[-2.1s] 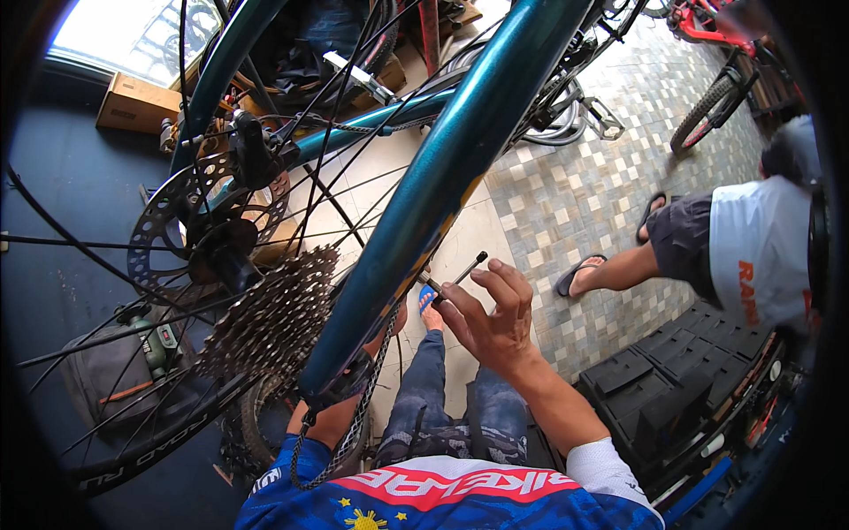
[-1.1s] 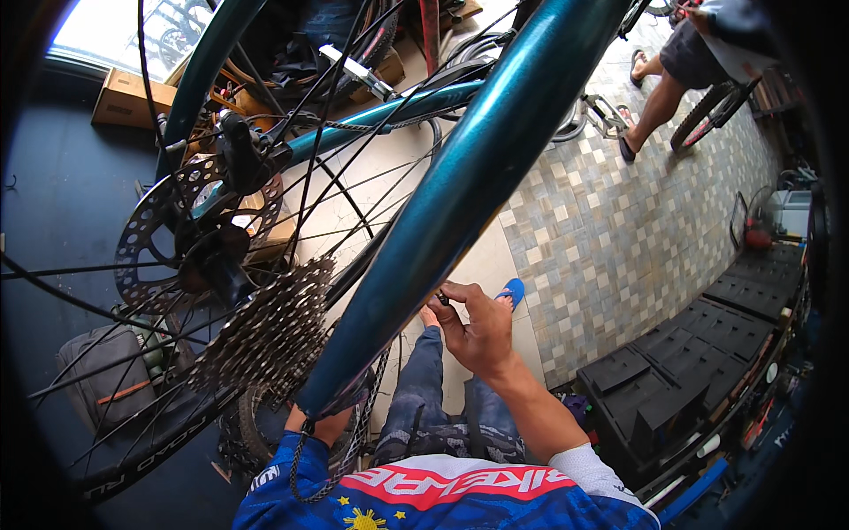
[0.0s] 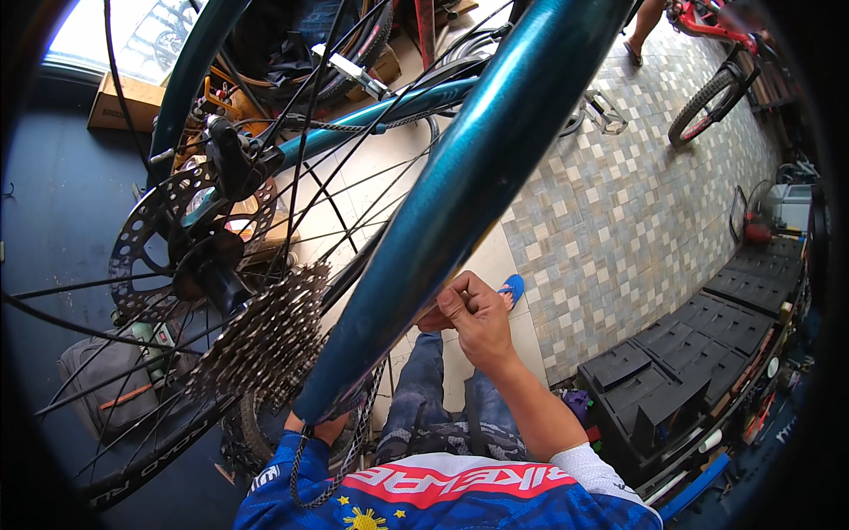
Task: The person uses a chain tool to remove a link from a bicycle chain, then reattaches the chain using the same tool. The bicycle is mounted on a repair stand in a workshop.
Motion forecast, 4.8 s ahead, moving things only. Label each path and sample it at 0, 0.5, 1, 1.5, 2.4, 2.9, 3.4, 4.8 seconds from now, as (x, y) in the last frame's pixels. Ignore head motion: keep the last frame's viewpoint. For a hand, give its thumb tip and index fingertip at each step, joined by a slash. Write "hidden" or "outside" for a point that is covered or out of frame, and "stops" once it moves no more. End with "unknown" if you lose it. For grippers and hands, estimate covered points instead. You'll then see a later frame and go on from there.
metal chain breaker tool: (440, 297) (448, 296) (438, 294) (438, 289) (430, 285) (422, 279) stops
silver bicycle chain: (378, 371) (378, 371) (383, 360) (388, 335) (371, 327) (363, 321) (360, 321) (363, 328)
left hand: (396, 272)/(415, 255) (398, 273)/(415, 256) (400, 283)/(409, 253) (411, 282)/(417, 267) (413, 274)/(406, 250) (412, 274)/(403, 249) (406, 274)/(401, 252) (412, 279)/(397, 255)
right hand: (443, 290)/(440, 299) (448, 286)/(439, 298) (424, 310)/(436, 295) (456, 278)/(465, 270) (442, 320)/(428, 280) (436, 294)/(425, 274) (412, 288)/(422, 286) (427, 293)/(438, 251)

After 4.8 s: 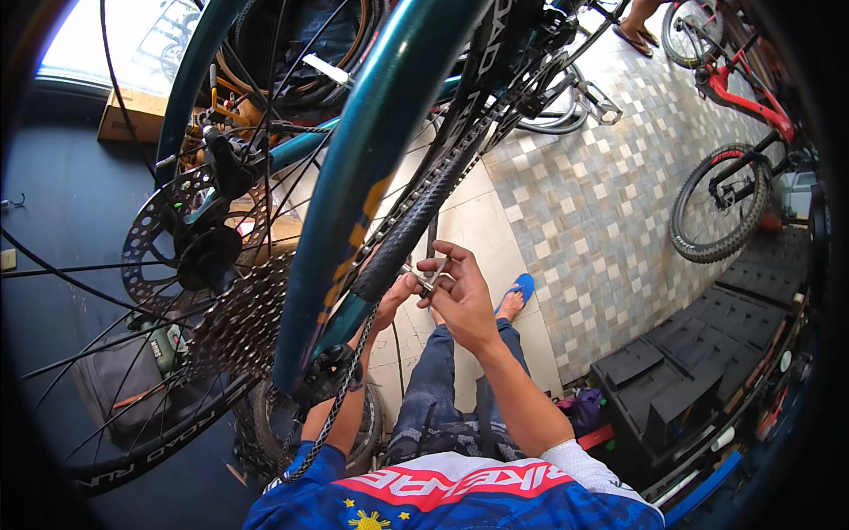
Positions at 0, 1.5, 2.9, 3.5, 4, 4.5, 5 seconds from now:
metal chain breaker tool: (422, 280) (447, 263) (437, 246) (435, 244) (437, 243) (436, 243) (433, 237)
left hand: (413, 277)/(398, 254) (391, 274)/(401, 287) (395, 270)/(395, 270) (397, 270)/(397, 268) (396, 270)/(400, 271) (398, 269)/(404, 263) (403, 264)/(405, 261)
right hand: (426, 289)/(437, 248) (456, 271)/(441, 282) (418, 241)/(415, 254) stops

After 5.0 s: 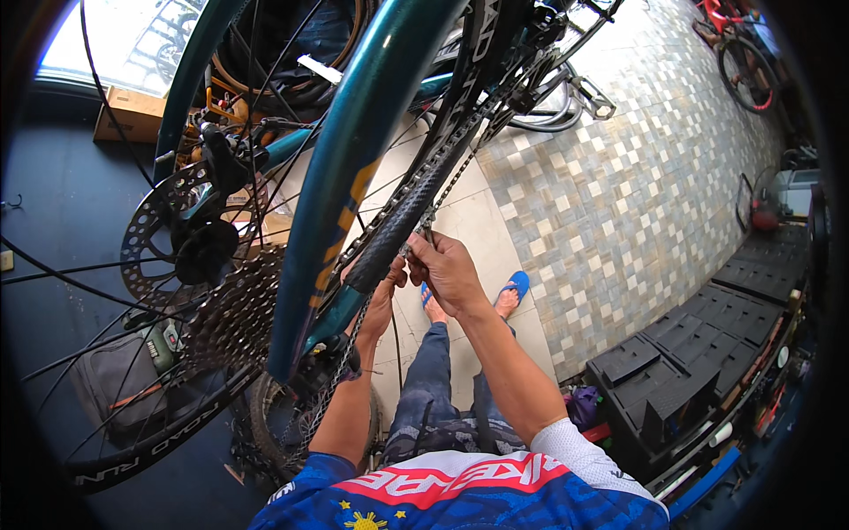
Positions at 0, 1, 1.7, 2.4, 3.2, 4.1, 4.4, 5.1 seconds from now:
metal chain breaker tool: (426, 233) (426, 245) (426, 241) (430, 237) (426, 276) (409, 272) stops
left hand: (396, 260)/(398, 257) (385, 267)/(394, 266) (387, 260)/(397, 259) (390, 258)/(394, 262) (373, 265)/(384, 254) (401, 266)/(391, 252) (400, 265)/(391, 249) (396, 257)/(393, 242)
right hand: (412, 233)/(410, 254) (401, 245)/(404, 256) (402, 239)/(404, 251) (407, 238)/(410, 254) (413, 292)/(430, 310) (402, 289)/(412, 279) (403, 287)/(411, 279) (405, 282)/(413, 269)

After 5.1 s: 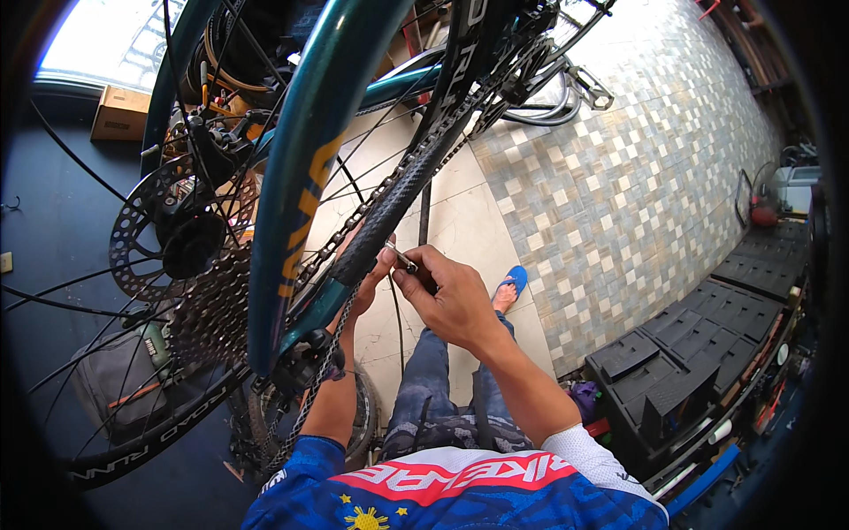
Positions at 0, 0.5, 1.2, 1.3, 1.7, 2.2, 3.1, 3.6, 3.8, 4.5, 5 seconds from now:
metal chain breaker tool: (403, 261) (397, 261) (402, 262) (401, 260) (407, 264) (412, 267) (422, 268) (418, 265) stops
silver bicycle chain: (350, 305) (348, 303) (348, 301) (347, 301) (350, 302) (359, 315) (373, 324) (374, 318) stops
left hand: (390, 250)/(387, 235) (369, 241)/(378, 227) (372, 237)/(382, 232) (371, 238)/(382, 232) (375, 242)/(389, 236) (382, 251)/(393, 237) (379, 252)/(390, 236) (389, 256)/(393, 239) (390, 254)/(397, 237) (392, 255)/(406, 238) (392, 256)/(404, 244)
right hand: (399, 276)/(407, 262) (403, 295)/(408, 259) (406, 292)/(413, 255) (411, 288)/(422, 251) (427, 273)/(433, 258) (419, 295)/(410, 277) (450, 285)/(435, 255) (441, 306)/(420, 277) (436, 288)/(430, 249) (419, 281)/(434, 262) (425, 272)/(428, 269)

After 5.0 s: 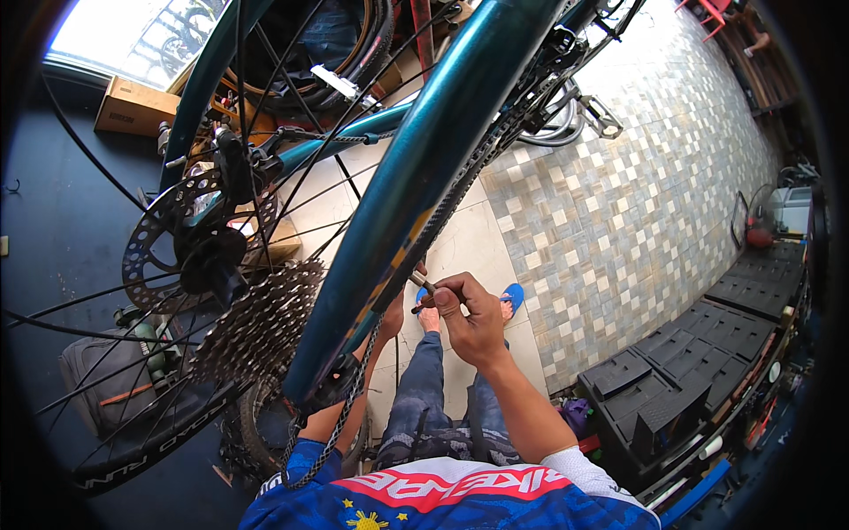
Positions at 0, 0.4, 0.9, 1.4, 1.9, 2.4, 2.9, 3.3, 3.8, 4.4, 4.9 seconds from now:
metal chain breaker tool: (424, 284) (425, 287) (420, 290) (425, 285) (430, 287) (431, 292) (430, 293) (429, 293) (431, 293) (435, 298) (444, 295)
silver bicycle chain: (375, 331) (376, 333) (379, 336) (378, 333) (380, 335) (386, 348) (385, 343) (385, 341) (382, 343) (380, 355) (378, 358)
left hand: (401, 276)/(413, 263) (391, 272)/(402, 254) (385, 267)/(386, 241) (394, 271)/(407, 256) (396, 276)/(407, 267) (392, 276)/(404, 269) (388, 275)/(398, 265) stops
right hand: (434, 293)/(437, 290) (415, 260)/(407, 247) (409, 259)/(404, 244) (422, 306)/(415, 312) (430, 318)/(427, 301) (434, 307)/(430, 297) (426, 310)/(429, 297) (430, 303)/(430, 298) (425, 301)/(433, 294) (425, 298)/(434, 293) (433, 291)/(433, 292)

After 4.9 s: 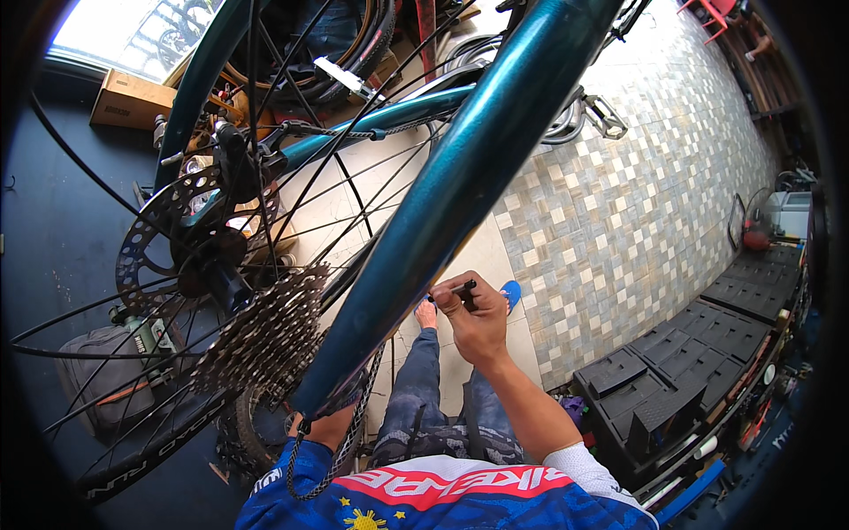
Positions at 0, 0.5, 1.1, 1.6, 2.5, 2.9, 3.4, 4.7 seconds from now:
metal chain breaker tool: (446, 294) (445, 288) (441, 291) (439, 295) (433, 287) (431, 291) (423, 285) (446, 285)
silver bicycle chain: (378, 358) (379, 357) (379, 356) (378, 354) (375, 349) (380, 341) (374, 334) (345, 306)
left hand: (389, 275)/(402, 260) (390, 275)/(404, 260) (394, 276)/(407, 263) (395, 276)/(406, 264) (398, 284)/(406, 260) (398, 283)/(404, 266) (384, 280)/(390, 261) (444, 305)/(437, 281)
right hand: (436, 291)/(436, 291) (444, 285)/(436, 291) (454, 275)/(438, 287) (457, 270)/(441, 288) (432, 299)/(436, 283) (434, 307)/(423, 310) (436, 324)/(426, 286) (467, 278)/(458, 273)

